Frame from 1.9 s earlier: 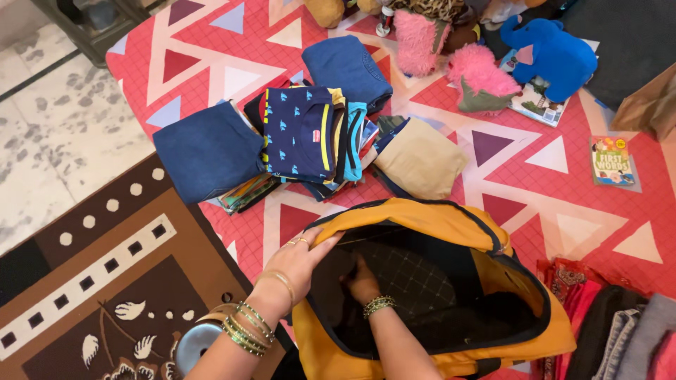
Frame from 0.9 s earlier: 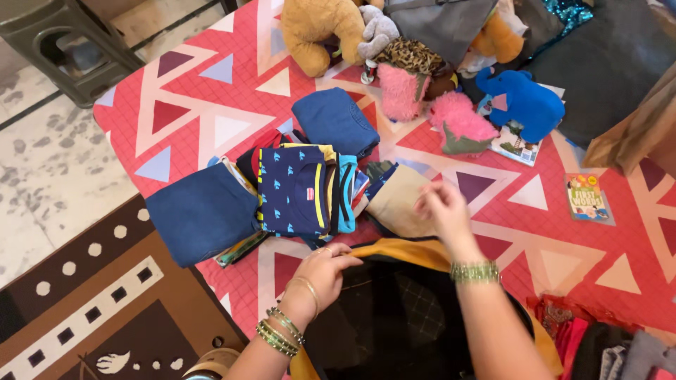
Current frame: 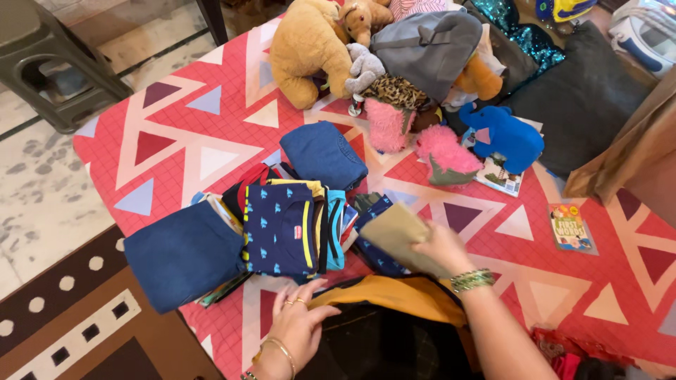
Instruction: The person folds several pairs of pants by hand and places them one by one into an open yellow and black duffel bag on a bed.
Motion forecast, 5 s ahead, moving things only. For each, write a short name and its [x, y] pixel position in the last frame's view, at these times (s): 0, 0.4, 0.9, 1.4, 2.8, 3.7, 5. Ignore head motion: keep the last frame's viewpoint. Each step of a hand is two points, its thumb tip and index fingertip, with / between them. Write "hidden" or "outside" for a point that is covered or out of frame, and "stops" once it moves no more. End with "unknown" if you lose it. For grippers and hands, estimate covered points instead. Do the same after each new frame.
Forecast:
yellow and black duffel bag: [396, 336] [388, 368] [403, 375] [391, 371] [394, 332] [406, 379] [398, 356]
folded beige pants: [404, 239] [451, 317] [348, 343] [312, 367] [324, 369] [324, 369] hidden
folded navy patterned pants: [378, 241] [378, 241] [378, 241] [378, 241] [380, 221] [422, 352] outside
left hand: [316, 323]/[334, 312] [286, 351]/[306, 292] outside/[298, 330] outside/[303, 326] [313, 294]/[328, 279] [308, 352]/[316, 343] outside
right hand: [412, 248]/[420, 228] [458, 322]/[458, 285] [348, 340]/[356, 316] [310, 371]/[314, 352] [376, 221]/[361, 207] [458, 256]/[475, 237] [293, 336]/[286, 323]

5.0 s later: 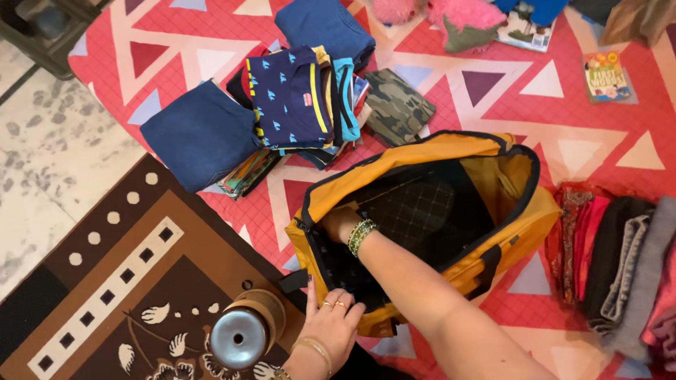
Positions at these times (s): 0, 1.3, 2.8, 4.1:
folded navy patterned pants: [346, 266] [343, 243] hidden hidden
folded camouflage pants: [396, 107] [396, 107] [407, 130] [459, 288]
left hand: [351, 331]/[360, 308] [313, 242]/[323, 203] [363, 107]/[368, 102] [428, 278]/[437, 238]
right hand: [323, 224]/[316, 215] [354, 257]/[346, 239] [413, 127]/[418, 120] [437, 300]/[436, 232]

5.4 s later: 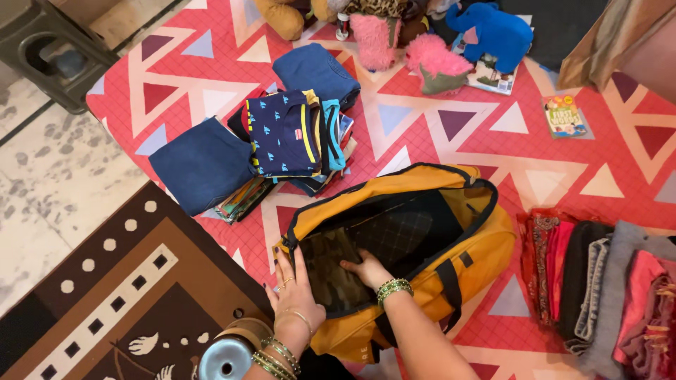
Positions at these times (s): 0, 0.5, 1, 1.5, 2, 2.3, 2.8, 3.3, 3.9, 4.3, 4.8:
yellow and black duffel bag: [397, 259] [394, 259] [406, 254] [406, 248] [406, 248] [406, 248] [406, 248] [406, 248] [397, 263] stops
folded dark blue pants: [202, 165] [202, 165] [202, 165] [202, 165] [213, 157] [210, 155] [175, 135] [267, 319] [400, 267] [350, 279] [333, 270]
left hand: [317, 309]/[293, 246] [312, 308]/[292, 246] [309, 278]/[284, 239] [237, 216]/[229, 212] [222, 181]/[226, 187] [217, 170]/[224, 177] [212, 159]/[209, 150] [281, 283]/[284, 255] [328, 281]/[315, 269] [332, 305]/[293, 255] [325, 311]/[289, 252]
right hand: [341, 265]/[349, 255] [338, 284]/[330, 256] [337, 254]/[336, 242] [303, 221]/[290, 226] [247, 190]/[241, 203] [261, 190]/[257, 198] [273, 198]/[274, 187] [330, 293]/[340, 187] [410, 242]/[432, 222] [357, 270]/[366, 238] [339, 268]/[347, 248]

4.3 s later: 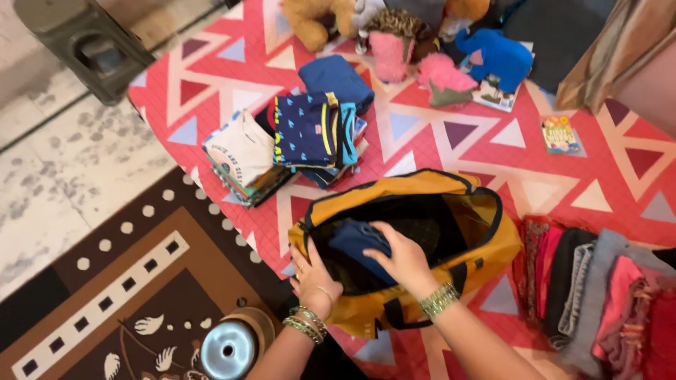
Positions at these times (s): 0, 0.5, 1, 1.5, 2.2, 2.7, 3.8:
yellow and black duffel bag: [404, 251] [402, 252] [402, 247] [400, 247] [400, 250] [433, 229] [433, 229]
folded dark blue pants: [361, 250] [340, 260] [341, 258] [337, 258] [340, 250] stops
folded dark blue jeans: [337, 81] [337, 81] [337, 81] [337, 81] [337, 81] [337, 81] [352, 104]
left hand: [339, 286]/[306, 238] [332, 289]/[304, 234] [333, 290]/[306, 236] [331, 292]/[305, 238] [330, 274]/[304, 229] [335, 165]/[317, 141] [335, 103]/[323, 110]
right hand: [365, 251]/[375, 223] [346, 258]/[353, 242] [353, 248]/[354, 236] [343, 285]/[323, 243] [340, 256]/[342, 242] [393, 173]/[389, 167] [360, 105]/[364, 98]

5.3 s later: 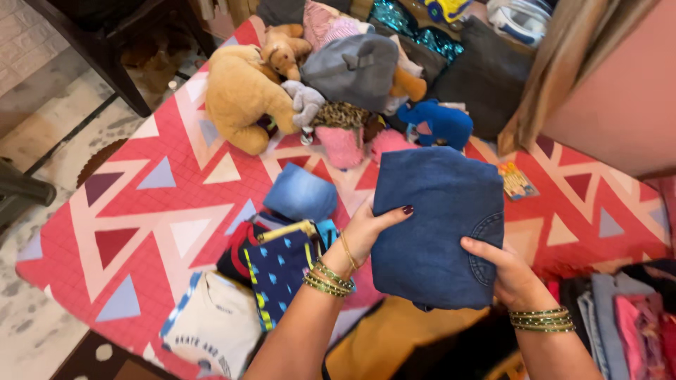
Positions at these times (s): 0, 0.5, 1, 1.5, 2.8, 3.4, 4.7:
yellow and black duffel bag: [444, 343] [407, 357] [394, 329] [396, 340] [405, 347] [447, 304] [447, 304]
folded dark blue jeans: [438, 228] outside outside outside outside outside outside
left hand: [405, 213]/[407, 195] outside outside outside outside [306, 335]/[284, 312] [285, 199]/[274, 206]
right hand: [469, 242]/[454, 224] [516, 348]/[494, 330] [391, 361]/[375, 342] outside/[348, 373] outside/[320, 363] [394, 318]/[381, 311] [329, 198]/[325, 198]

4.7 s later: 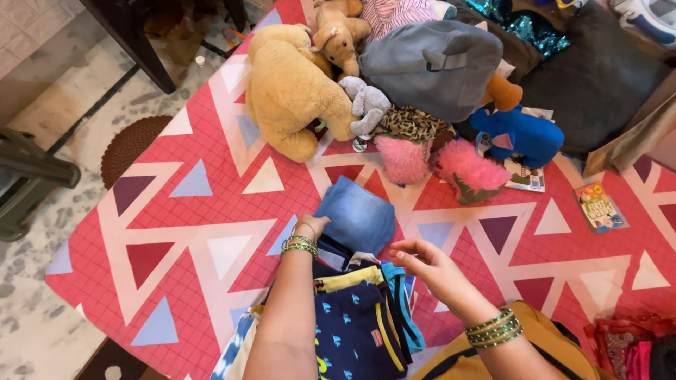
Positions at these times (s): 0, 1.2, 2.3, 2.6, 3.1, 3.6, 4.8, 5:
yellow and black duffel bag: [507, 350] [507, 350] [437, 377] [438, 366] [434, 369] stops
folded light blue faded jeans: [356, 214] [430, 210] outside outside outside outside outside outside
left hand: [330, 221]/[315, 223] [398, 228]/[397, 214] outside outside outside outside outside outside
right hand: [400, 256]/[391, 249] [427, 271]/[415, 264] outside outside outside outside outside outside

